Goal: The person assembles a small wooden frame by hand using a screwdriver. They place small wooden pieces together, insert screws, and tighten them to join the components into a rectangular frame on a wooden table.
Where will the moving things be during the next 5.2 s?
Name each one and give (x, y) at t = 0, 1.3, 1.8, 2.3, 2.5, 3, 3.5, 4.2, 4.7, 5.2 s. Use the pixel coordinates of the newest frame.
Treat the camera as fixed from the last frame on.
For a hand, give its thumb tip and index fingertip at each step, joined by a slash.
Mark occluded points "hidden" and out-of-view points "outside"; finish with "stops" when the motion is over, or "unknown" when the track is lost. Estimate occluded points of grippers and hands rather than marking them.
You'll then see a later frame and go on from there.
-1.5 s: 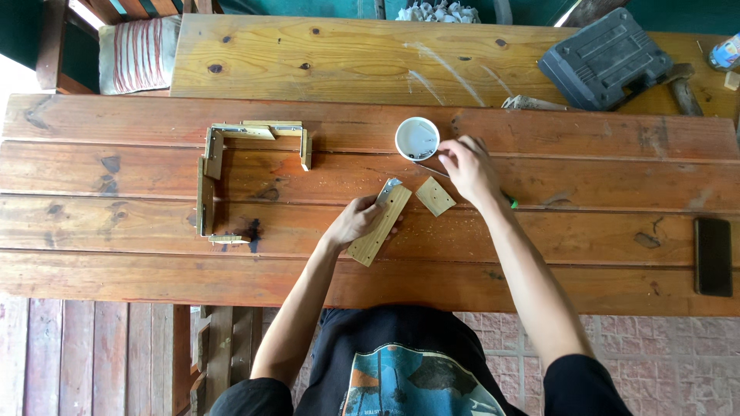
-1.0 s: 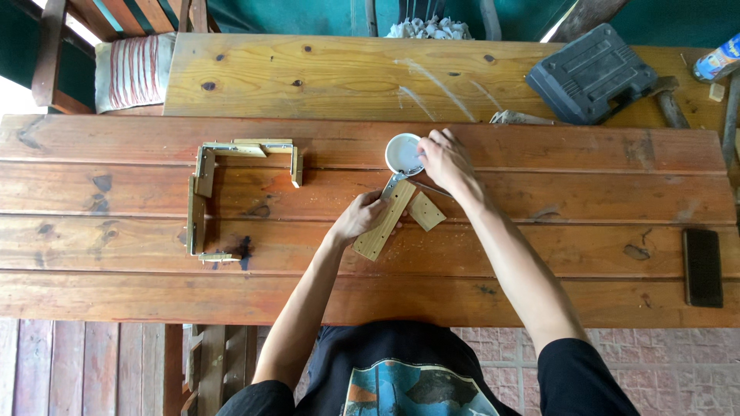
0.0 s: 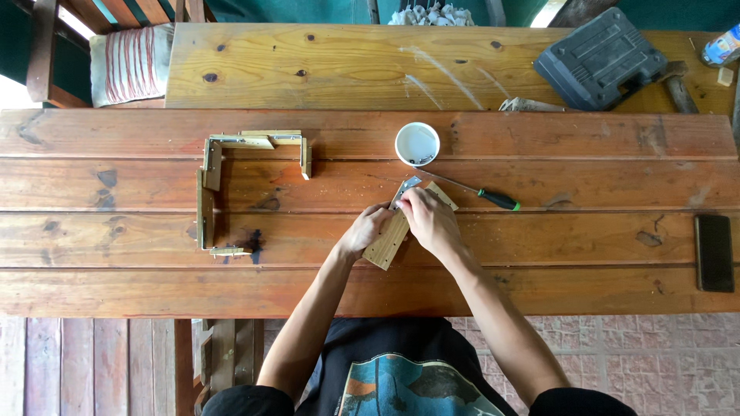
screwdriver with green and black handle: (478, 192) (478, 192) (485, 177) (406, 182) (402, 182) (396, 181) (394, 182) (391, 191) (378, 201) (365, 192)
small metal screw: (395, 205) (381, 208) stops
left hand: (391, 213)/(395, 207) (389, 212)/(402, 207) (374, 214)/(395, 208) (380, 213)/(394, 205) stops
right hand: (401, 204)/(403, 202) (446, 194)/(452, 188) (522, 184)/(518, 165) (470, 174)/(445, 170) (464, 175)/(440, 170) (456, 173)/(437, 173) (458, 174)/(442, 172) (451, 179)/(436, 175) (452, 190)/(425, 181) (412, 170)/(398, 160)

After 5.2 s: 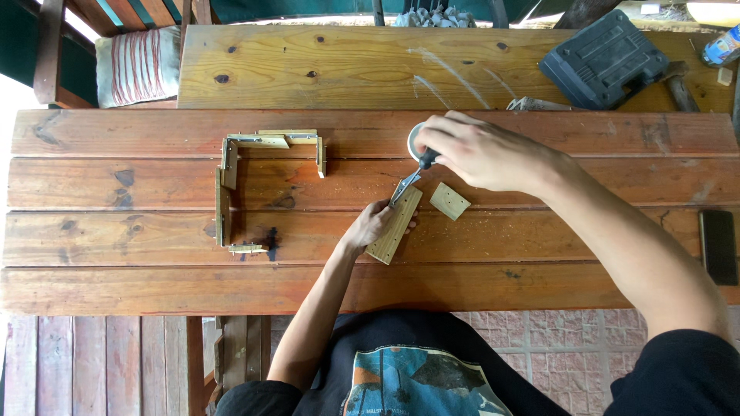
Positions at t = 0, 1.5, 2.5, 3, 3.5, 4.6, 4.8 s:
screwdriver with green and black handle: (422, 166) (425, 170) (432, 175) (421, 190) (441, 186) (423, 187) (419, 187)
left hand: (397, 208)/(408, 203) (398, 207)/(407, 210) (399, 212)/(398, 218) (400, 213)/(403, 214) (399, 212)/(404, 215) (391, 212)/(387, 204) (389, 213)/(384, 209)
right hand: (435, 160)/(420, 151) (439, 167)/(427, 153) (441, 172)/(459, 164) (443, 190)/(424, 178) (462, 193)/(448, 176) (437, 187)/(431, 175) (432, 186)/(425, 174)

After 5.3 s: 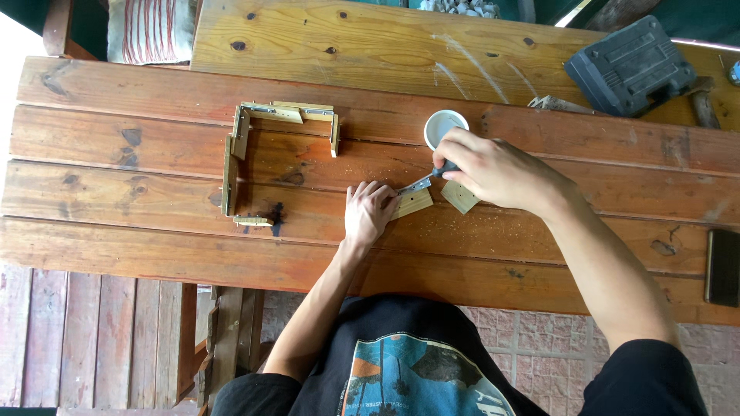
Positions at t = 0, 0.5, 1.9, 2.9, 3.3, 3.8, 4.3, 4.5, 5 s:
screwdriver with green and black handle: (434, 173) (430, 176) (417, 177) (420, 168) (422, 164) (412, 170) (411, 168) (416, 167) (406, 179)
right hand: (447, 176)/(435, 157) (453, 178)/(426, 163) (425, 183)/(425, 165) (438, 166)/(435, 160) (436, 167)/(442, 159) (420, 168)/(433, 159) (434, 154)/(424, 155) (430, 157)/(435, 159) (427, 170)/(415, 163)

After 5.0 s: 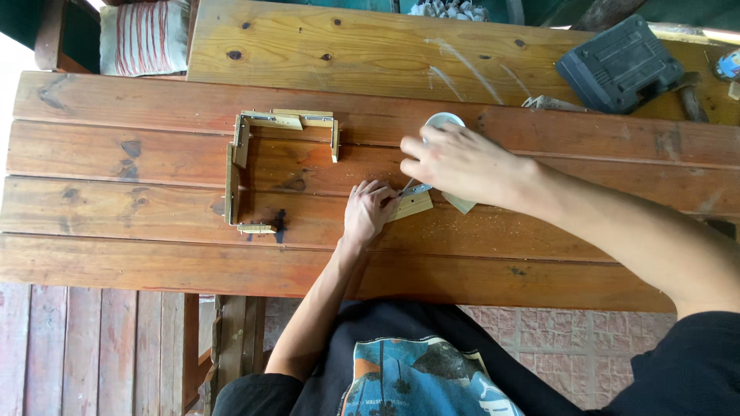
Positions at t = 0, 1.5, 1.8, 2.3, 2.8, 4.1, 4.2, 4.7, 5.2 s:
screwdriver with green and black handle: (410, 181) (406, 180) (407, 180) (433, 177) (429, 178) (427, 168) (427, 169) (438, 173) (434, 167)
left hand: (397, 201)/(395, 198) (396, 226)/(390, 195) (398, 224)/(391, 195) (395, 226)/(386, 195) (391, 210)/(383, 189) (397, 195)/(397, 189) stops
right hand: (431, 171)/(419, 165) (421, 174)/(405, 167) (399, 175)/(397, 129) (428, 180)/(450, 164) (457, 174)/(444, 170) (443, 152)/(457, 153) (434, 161)/(459, 154) (451, 173)/(471, 175) (464, 158)/(467, 160)

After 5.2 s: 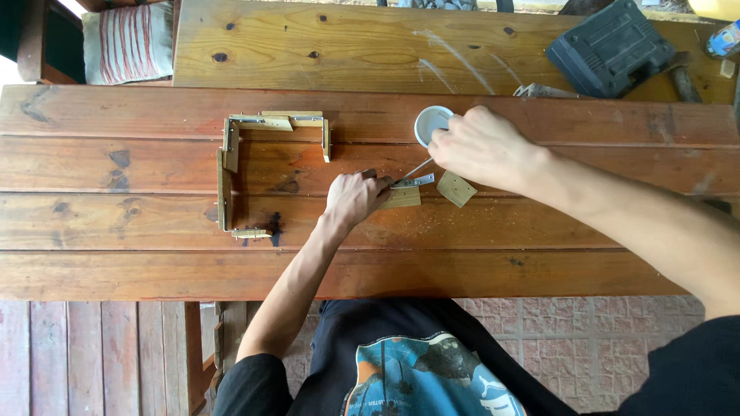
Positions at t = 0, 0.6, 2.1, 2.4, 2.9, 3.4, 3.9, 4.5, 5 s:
screwdriver with green and black handle: (428, 161) (442, 156) (433, 154) (439, 157) (418, 160) (418, 162) (425, 158) (421, 155) (424, 164)
right hand: (458, 150)/(461, 153) (466, 151)/(456, 141) (441, 157)/(462, 149) (456, 159)/(451, 142) (436, 149)/(439, 152) (444, 151)/(437, 150) (450, 150)/(437, 144) (425, 154)/(432, 142) (457, 147)/(441, 149)

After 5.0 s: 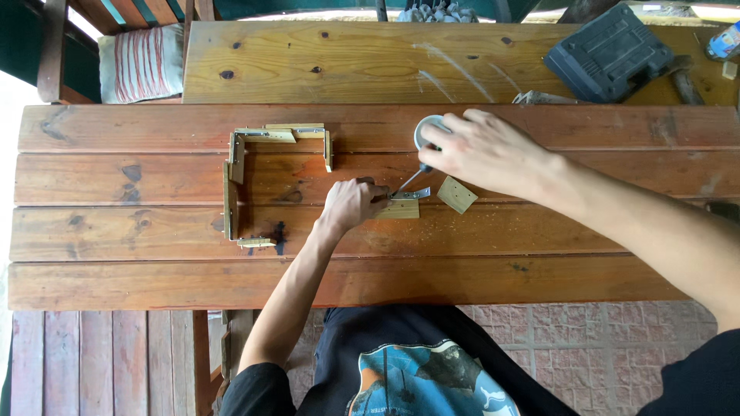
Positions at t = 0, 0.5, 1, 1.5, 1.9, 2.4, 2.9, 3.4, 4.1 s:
screwdriver with green and black handle: (421, 170) (421, 166) (435, 165) (430, 166) (436, 171) (436, 165) (431, 176) (452, 174) (457, 172)
left hand: (389, 203)/(386, 195) (389, 202)/(388, 194) (387, 202)/(388, 191) (388, 201)/(385, 194) (387, 199)/(389, 190) (386, 200)/(388, 192) (388, 199)/(380, 195) (389, 201)/(381, 202) (375, 208)/(369, 198)
right hand: (452, 153)/(436, 154) (425, 165)/(449, 155) (451, 169)/(459, 156) (435, 167)/(443, 158) (459, 168)/(451, 153) (440, 160)/(451, 158) (453, 171)/(453, 171) (456, 183)/(478, 184) (466, 179)/(464, 167)

